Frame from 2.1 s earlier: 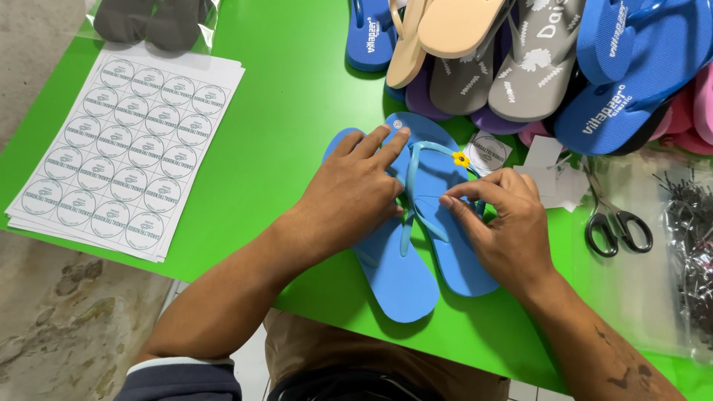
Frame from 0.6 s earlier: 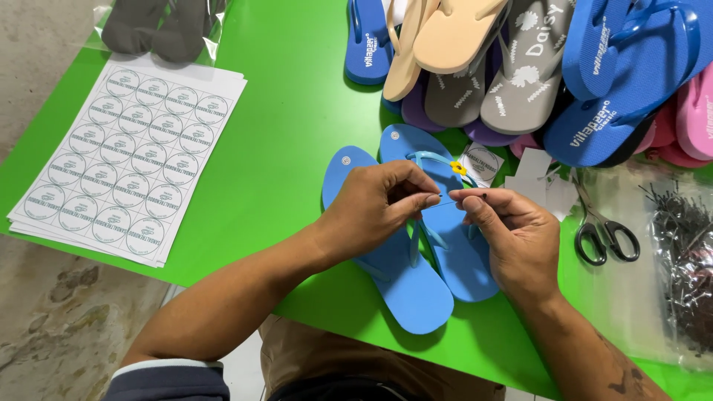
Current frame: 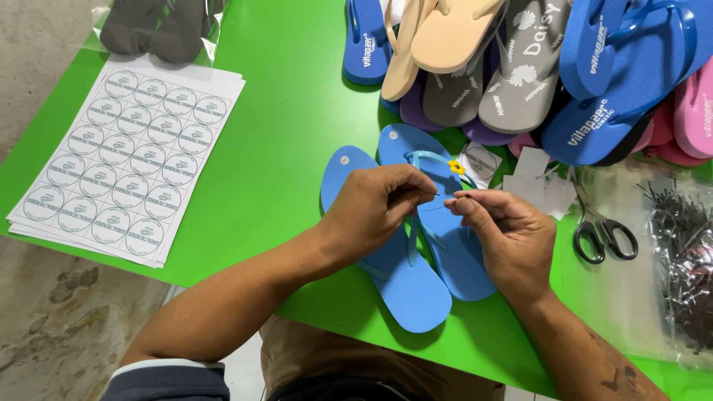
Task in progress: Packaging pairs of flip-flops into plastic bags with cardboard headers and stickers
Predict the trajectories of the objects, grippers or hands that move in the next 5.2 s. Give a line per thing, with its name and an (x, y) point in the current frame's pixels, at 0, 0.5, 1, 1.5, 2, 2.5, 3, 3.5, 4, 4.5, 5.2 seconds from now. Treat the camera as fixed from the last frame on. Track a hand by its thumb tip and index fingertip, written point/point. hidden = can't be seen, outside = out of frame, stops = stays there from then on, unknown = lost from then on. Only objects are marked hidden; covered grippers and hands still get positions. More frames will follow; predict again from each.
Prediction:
thin black plastic tie: (442, 202) (442, 200) (440, 201) (442, 202) (443, 199) (443, 198) (444, 197) (443, 198) (448, 198) (445, 197) (426, 215)
left hand: (427, 191)/(433, 188) (427, 191)/(433, 193) (425, 195)/(433, 196) (421, 196)/(439, 198) (427, 194)/(460, 180) (426, 194)/(461, 183) (431, 192)/(455, 183) (430, 194)/(454, 179) (435, 194)/(454, 181) (429, 195)/(442, 183) (376, 158)/(359, 126)
right hand: (458, 198)/(457, 192) (444, 203)/(441, 199) (441, 204)/(439, 199) (445, 204)/(445, 200) (449, 204)/(446, 200) (447, 204)/(445, 202) (444, 202)/(442, 202) (441, 201)/(441, 200) (442, 201)/(439, 202) (444, 200)/(439, 202) (454, 227)/(491, 188)

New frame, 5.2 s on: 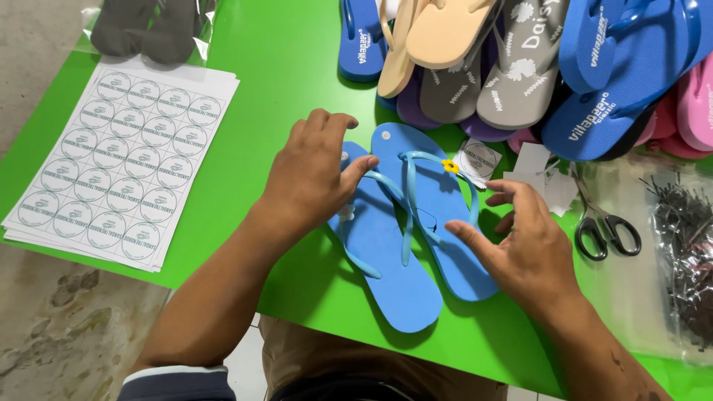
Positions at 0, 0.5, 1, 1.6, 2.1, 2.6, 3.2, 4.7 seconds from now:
light blue flip-flop with yellow flower: (439, 208) (434, 210) (432, 214) (433, 210) (419, 193) (430, 203) stops
black-handled scissors: (596, 219) (596, 219) (596, 219) (596, 219) (596, 219) (580, 224) (558, 230) hidden
left hand: (373, 158)/(355, 126) (380, 152)/(356, 144) (383, 142)/(359, 133) (385, 141)/(364, 143) (368, 133)/(341, 112) (381, 116)/(366, 89) (406, 140)/(399, 121) (601, 252)/(596, 260)
right hand: (452, 227)/(490, 187) (426, 253)/(469, 187) (424, 254)/(467, 186) (435, 248)/(464, 187) (433, 247)/(451, 198) (549, 207)/(564, 186) (533, 214)/(553, 214) (648, 221)/(699, 188)

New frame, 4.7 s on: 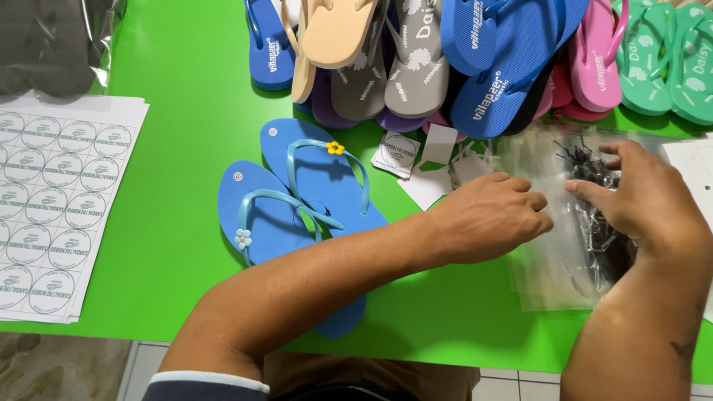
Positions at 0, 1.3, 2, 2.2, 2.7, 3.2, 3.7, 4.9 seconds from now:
clear plastic bag with white cardboard header: (579, 228) (489, 214) (377, 198) (359, 187) (333, 205) (313, 170) (283, 204) (280, 206)
left hand: (523, 223)/(519, 231) (434, 200)/(475, 190) (286, 162)/(314, 152) (271, 161)/(294, 150) (205, 156)/(245, 118) (126, 96)/(100, 51) (382, 251)/(369, 174) (352, 229)/(359, 167)
right hand: (565, 187)/(604, 149) (586, 200)/(629, 157) (496, 219)/(510, 195) (487, 196)/(498, 191) (417, 215)/(455, 203) (413, 197)/(409, 211) (376, 224)/(365, 221) (374, 225)/(368, 197)

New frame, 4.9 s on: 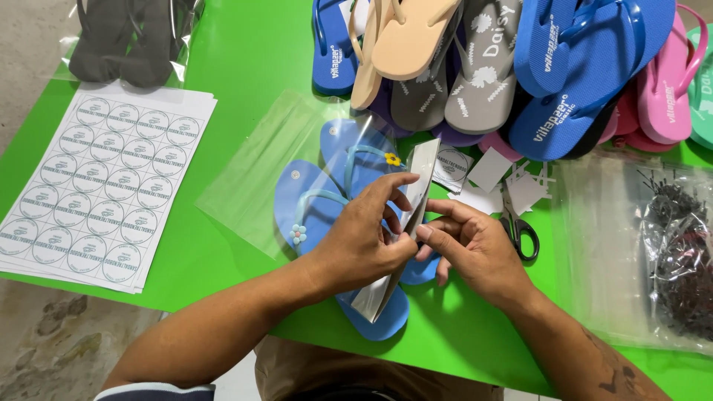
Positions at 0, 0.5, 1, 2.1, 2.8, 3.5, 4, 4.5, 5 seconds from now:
light blue flip-flop with yellow flower: (363, 173) (363, 173) (399, 206) (463, 137) (448, 126) (467, 134) (464, 131) (468, 135) (481, 130)
light blue flip-flop with pale blue flower: (321, 228) (321, 228) (321, 228) (445, 217) (370, 182) (374, 152) (354, 139) (358, 141) (371, 159)
clear plastic bag with white cardboard header: (329, 206) (320, 202) (296, 197) (175, 113) (320, 225) stops
thin black plastic tie: hidden hidden hidden hidden (432, 174) (426, 187) (427, 195) (424, 209) hidden
left hand: (404, 236)/(416, 176) (388, 214)/(400, 163) (374, 207)/(363, 159) (212, 157)/(170, 119) (404, 227)/(411, 198) (425, 227)/(407, 189) (410, 210)/(404, 189) (412, 215)/(405, 194) (401, 219)/(395, 184)
right hand: (423, 234)/(417, 206) (433, 222)/(441, 198) (406, 253)/(408, 228) (529, 219)/(532, 191) (450, 241)/(450, 221) (429, 240)/(438, 223) (436, 245)/(435, 226) (433, 252)/(429, 228) (443, 240)/(437, 226)

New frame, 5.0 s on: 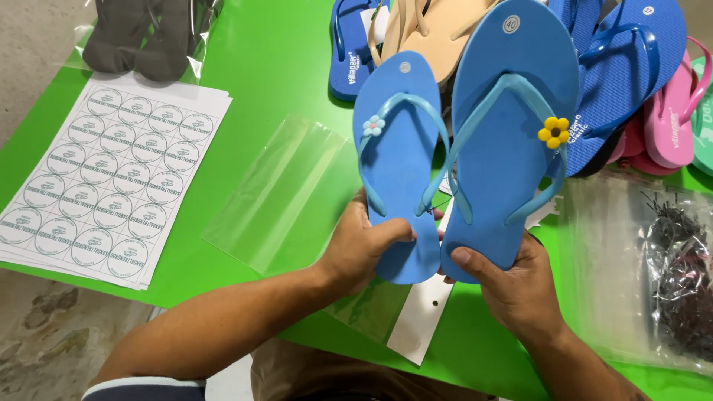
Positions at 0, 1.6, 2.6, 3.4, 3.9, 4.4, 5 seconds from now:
light blue flip-flop with yellow flower: (507, 145) (526, 289) hidden hidden (585, 338) (550, 324) (467, 313)
light blue flip-flop with pale blue flower: (399, 167) (528, 199) hidden hidden (571, 251) (557, 242) (501, 243)
thin black plastic tie: hidden hidden hidden hidden (531, 307) (486, 285) hidden
left hand: (421, 228)/(413, 192) (427, 287)/(421, 259) (477, 313)/(442, 261) (420, 271)/(432, 231) (427, 273)/(441, 230) (431, 269)/(446, 230) (435, 279)/(457, 234)
right hand: (460, 251)/(452, 236) (641, 203)/(631, 188) unknown

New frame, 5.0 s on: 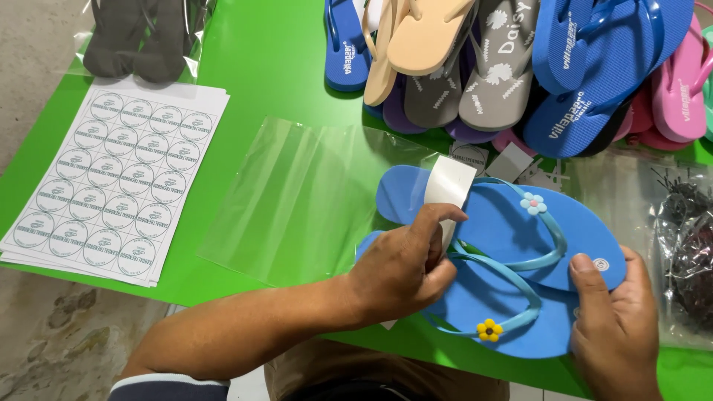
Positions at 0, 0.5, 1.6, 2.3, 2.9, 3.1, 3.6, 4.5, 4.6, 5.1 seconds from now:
light blue flip-flop with yellow flower: (474, 299) (455, 287) (434, 296) (409, 281) (400, 261) (402, 248) (374, 247) (345, 259) (328, 248) (371, 265)
light blue flip-flop with pale blue flower: (504, 226) (490, 229) (430, 210) (434, 214) (440, 211) (444, 201) (419, 200) (368, 202) (370, 200) (375, 198)
clear plastic bag with white cardboard header: (340, 217) (332, 192) (359, 202) (374, 205) (378, 214) (386, 216) (390, 229) (376, 250) stops
thin black plastic tie: hidden hidden hidden hidden hidden (390, 236) (366, 237) (329, 249) hidden hidden
left hand: (438, 265)/(459, 218) (388, 291)/(388, 256) (456, 222)/(457, 216) (383, 308)/(389, 281) (410, 320)/(423, 299) (420, 332)/(434, 310) (471, 338)/(490, 301) (477, 338)/(487, 286) (420, 275)/(423, 233) (390, 259)/(384, 221)
right hand: (585, 258)/(589, 248) (564, 273)/(559, 257) (502, 279)/(492, 256) (504, 268)/(499, 253) (503, 278)/(485, 254) (503, 276)/(489, 251) (478, 297)/(474, 276) (424, 261)/(412, 239) (432, 252)/(418, 223) (445, 236)/(447, 266)

